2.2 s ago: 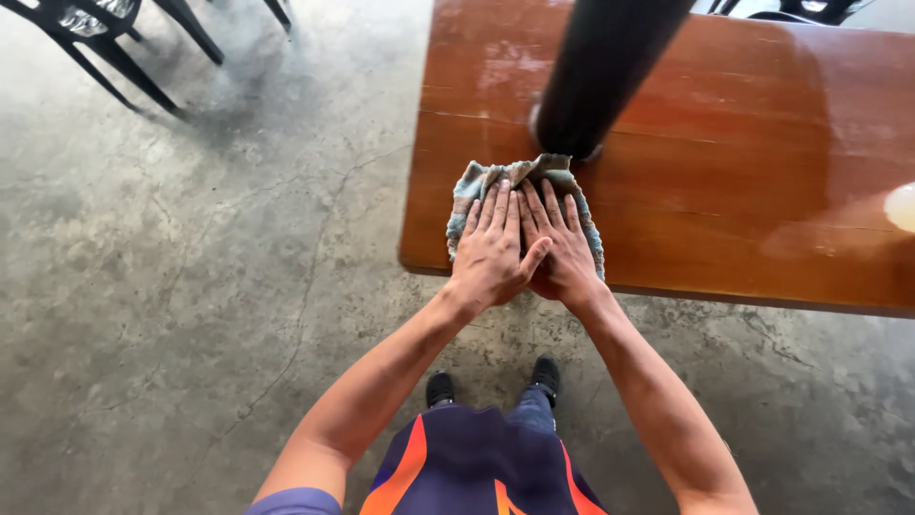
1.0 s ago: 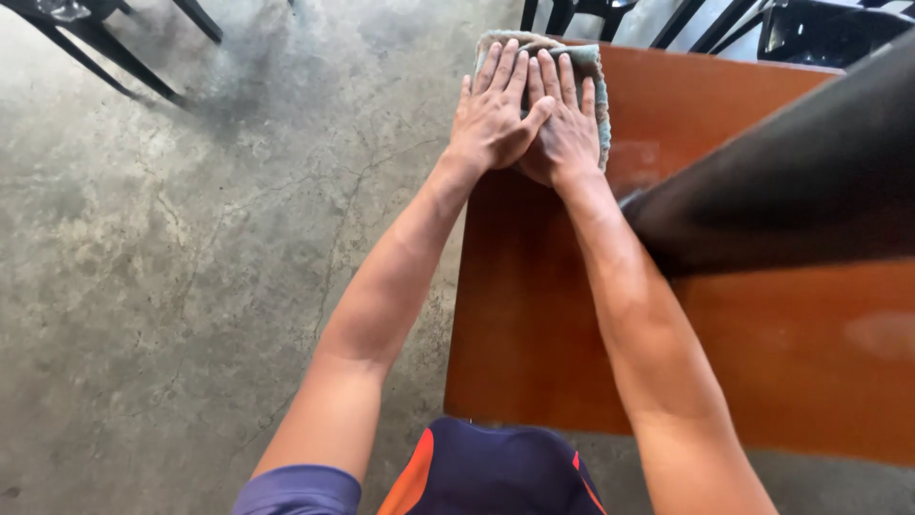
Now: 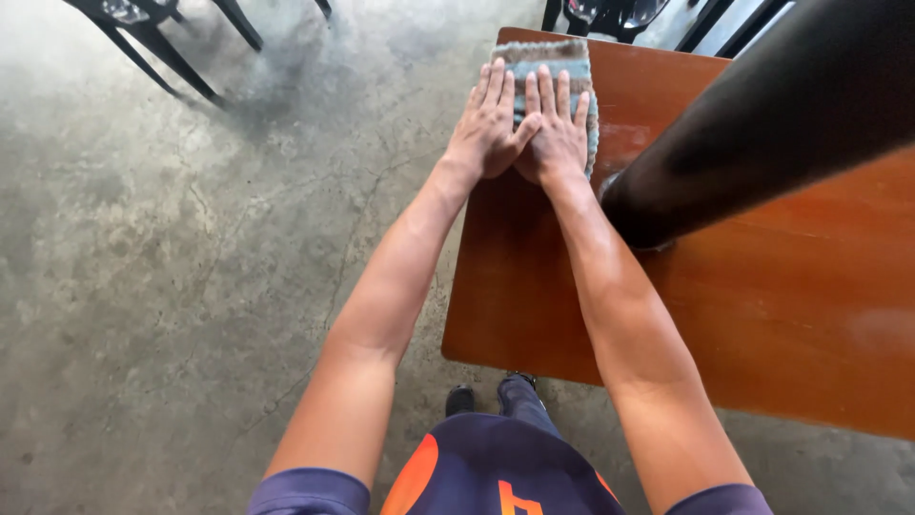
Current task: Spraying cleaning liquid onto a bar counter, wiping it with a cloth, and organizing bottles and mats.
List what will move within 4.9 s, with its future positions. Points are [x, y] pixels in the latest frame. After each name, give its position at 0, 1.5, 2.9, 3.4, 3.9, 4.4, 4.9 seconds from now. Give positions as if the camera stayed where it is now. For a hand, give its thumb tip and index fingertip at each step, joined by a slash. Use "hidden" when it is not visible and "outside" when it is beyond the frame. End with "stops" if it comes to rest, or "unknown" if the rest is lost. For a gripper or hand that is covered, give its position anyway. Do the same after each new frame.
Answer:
blue and brown striped cloth: [540, 103] [538, 335] [705, 342] [761, 271] [780, 149] [780, 117] [810, 168]
left hand: [539, 116]/[507, 66] [563, 394]/[526, 321] [755, 385]/[700, 313] [809, 280]/[768, 216] [841, 144]/[784, 93] [839, 99]/[788, 58] [876, 177]/[827, 124]
right hand: [517, 133]/[535, 69] [534, 373]/[543, 318] [701, 372]/[713, 315] [757, 281]/[776, 223] [777, 164]/[795, 102] [788, 123]/[801, 64] [811, 189]/[834, 131]

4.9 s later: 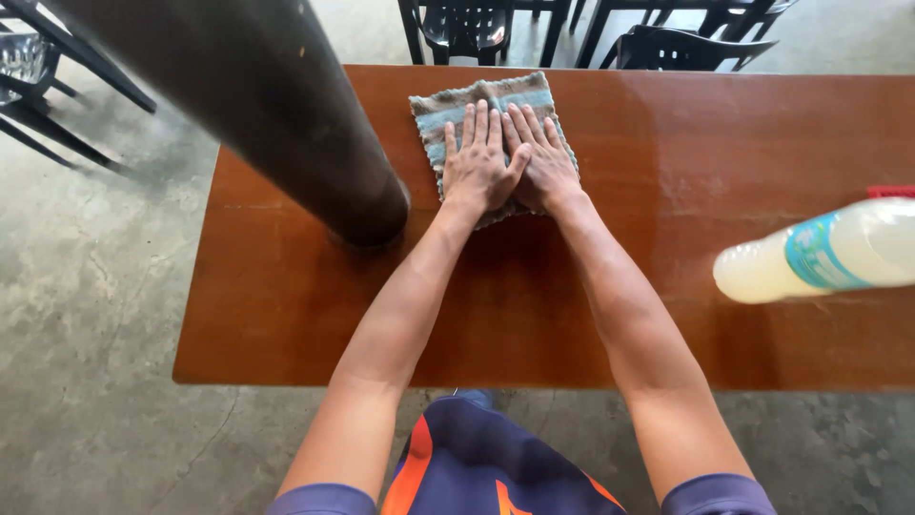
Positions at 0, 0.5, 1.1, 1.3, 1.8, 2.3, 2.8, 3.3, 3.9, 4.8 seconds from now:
blue and brown striped cloth: [492, 146] [502, 237] [494, 298] [480, 322] [284, 323] [277, 228] [277, 145] [288, 125] [284, 152] [273, 269]
left hand: [527, 145]/[489, 106] [533, 252]/[497, 202] [525, 330]/[492, 271] [495, 353]/[470, 291] [282, 354]/[263, 296] [259, 221]/[248, 179] [266, 132]/[256, 97] [271, 104]/[268, 74] [269, 157]/[253, 122] [250, 287]/[234, 240]
right hand: [506, 165]/[507, 111] [514, 251]/[513, 202] [505, 319]/[508, 267] [476, 349]/[487, 288] [291, 347]/[290, 288] [289, 226]/[287, 180] [278, 154]/[283, 103] [280, 123]/[293, 76] [278, 161]/[289, 116] [265, 276]/[274, 229]

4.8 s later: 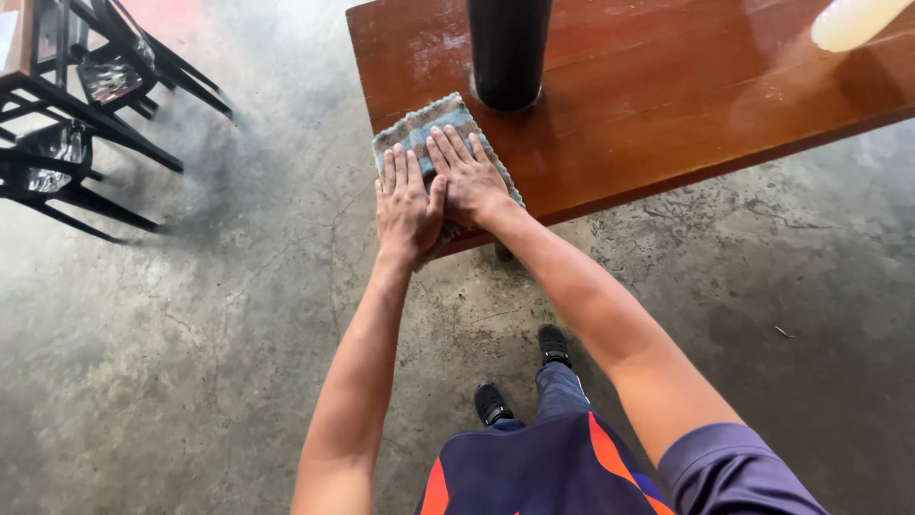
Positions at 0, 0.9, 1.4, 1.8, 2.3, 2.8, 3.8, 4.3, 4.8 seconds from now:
blue and brown striped cloth: [446, 169] [575, 136] [611, 49] outside outside [597, 0] [662, 128] [671, 116] [669, 34]
left hand: [444, 178]/[407, 151] [608, 143]/[577, 102] [642, 35]/[606, 6] outside outside outside [704, 128]/[658, 101] [709, 108]/[675, 75] [704, 18]/outside
right hand: [435, 184]/[431, 138] [585, 155]/[592, 105] [615, 61]/[617, 12] [604, 6]/outside outside [607, 10]/outside [676, 149]/[678, 97] [680, 131]/[684, 79] [676, 49]/[679, 0]

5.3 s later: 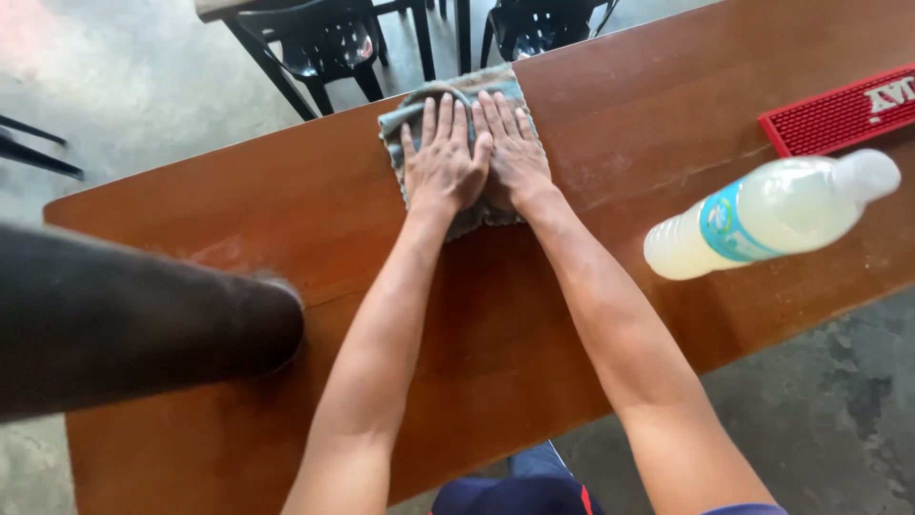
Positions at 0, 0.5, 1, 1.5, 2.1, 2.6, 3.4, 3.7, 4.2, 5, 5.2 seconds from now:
blue and brown striped cloth: [463, 149] [462, 136] [465, 190] [483, 299] [521, 396] [515, 414] [518, 404] [506, 398] [504, 391] [524, 368] [519, 369]
plastic bottle with turquoise label: [755, 217] [755, 217] [755, 217] [755, 217] [755, 217] [765, 289] [761, 223] [641, 193] [304, 425] [227, 452] [228, 472]
left hand: [486, 138]/[455, 102] [479, 111]/[452, 80] [500, 193]/[462, 150] [504, 307]/[476, 261] [558, 430]/[512, 356] [568, 458]/[512, 375] [570, 444]/[514, 366] [559, 437]/[502, 366] [557, 436]/[503, 366] [567, 419]/[518, 353] [550, 419]/[508, 351]
right hand: [477, 160]/[478, 102] [469, 134]/[464, 81] [478, 199]/[475, 147] [490, 306]/[496, 250] [706, 335]/[841, 298] [732, 318]/[802, 211] [730, 246]/[742, 192] [610, 224]/[605, 145] [314, 506]/[248, 392] outside/[203, 423] [329, 487]/[319, 385]

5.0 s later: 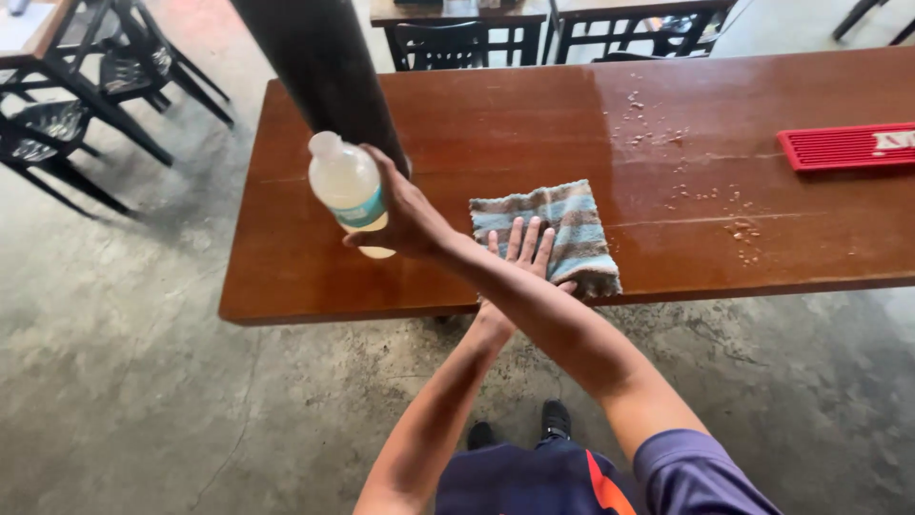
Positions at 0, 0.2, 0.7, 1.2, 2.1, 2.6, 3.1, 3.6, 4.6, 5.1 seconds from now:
blue and brown striped cloth: [546, 240] [543, 243] [576, 252] [653, 238] [643, 128] [637, 109] [649, 121] [676, 194] [686, 196] [679, 121]
plastic bottle with turquoise label: [353, 196] [353, 215] stops
left hand: [570, 287]/[545, 229] [557, 286]/[537, 231] [590, 300]/[568, 230] [668, 260]/[662, 212] [647, 127]/[638, 93] [638, 89]/[629, 64] [661, 124]/[647, 92] [689, 206]/[672, 166] [692, 199]/[685, 163] [684, 117]/[667, 93]
right hand: [345, 246]/[363, 146] [402, 247]/[419, 172] [568, 256]/[576, 224] [660, 237]/[673, 205] [643, 112]/[647, 86] [640, 77]/[635, 73] [653, 115]/[653, 89] [680, 190]/[681, 157] [685, 186]/[697, 151] [674, 110]/[679, 84]

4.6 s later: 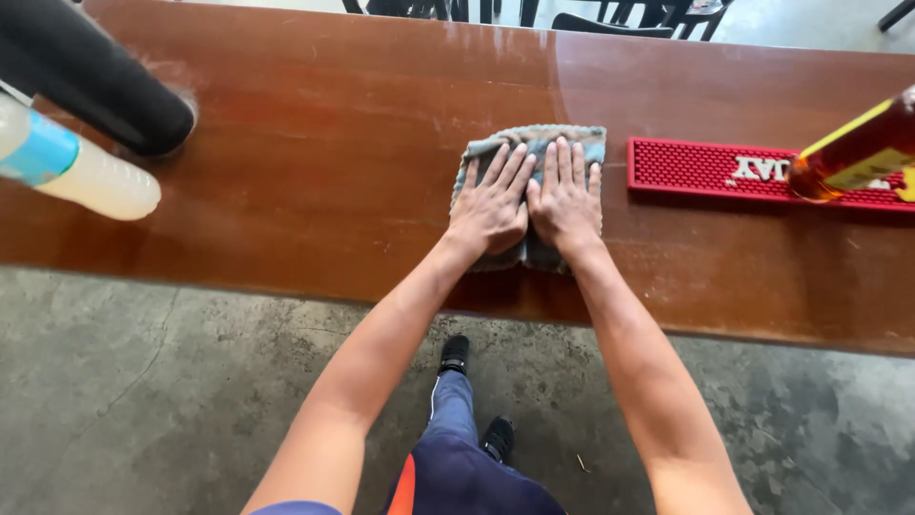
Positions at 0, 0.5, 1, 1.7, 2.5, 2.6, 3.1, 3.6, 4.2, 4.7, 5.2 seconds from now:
blue and brown striped cloth: [529, 195] [558, 104] [560, 88] [549, 126] [537, 238] [535, 245] [392, 243] [335, 185] [396, 78] [417, 119] [415, 226]
left hand: [525, 199]/[529, 155] [555, 99]/[549, 67] [564, 56]/[560, 42] [550, 131]/[548, 89] [535, 258]/[531, 207] [526, 262]/[523, 215] [379, 259]/[366, 216] [328, 184]/[313, 147] [387, 53]/[385, 21] [417, 122]/[412, 86] [412, 239]/[409, 194]
right hand: [533, 182]/[557, 143] [552, 89]/[571, 59] [577, 56]/[575, 65] [555, 119]/[569, 87] [540, 235]/[558, 193] [531, 241]/[548, 200] [382, 237]/[392, 190] [328, 172]/[332, 136] [397, 55]/[409, 30] [423, 113]/[442, 83] [419, 227]/[438, 186]

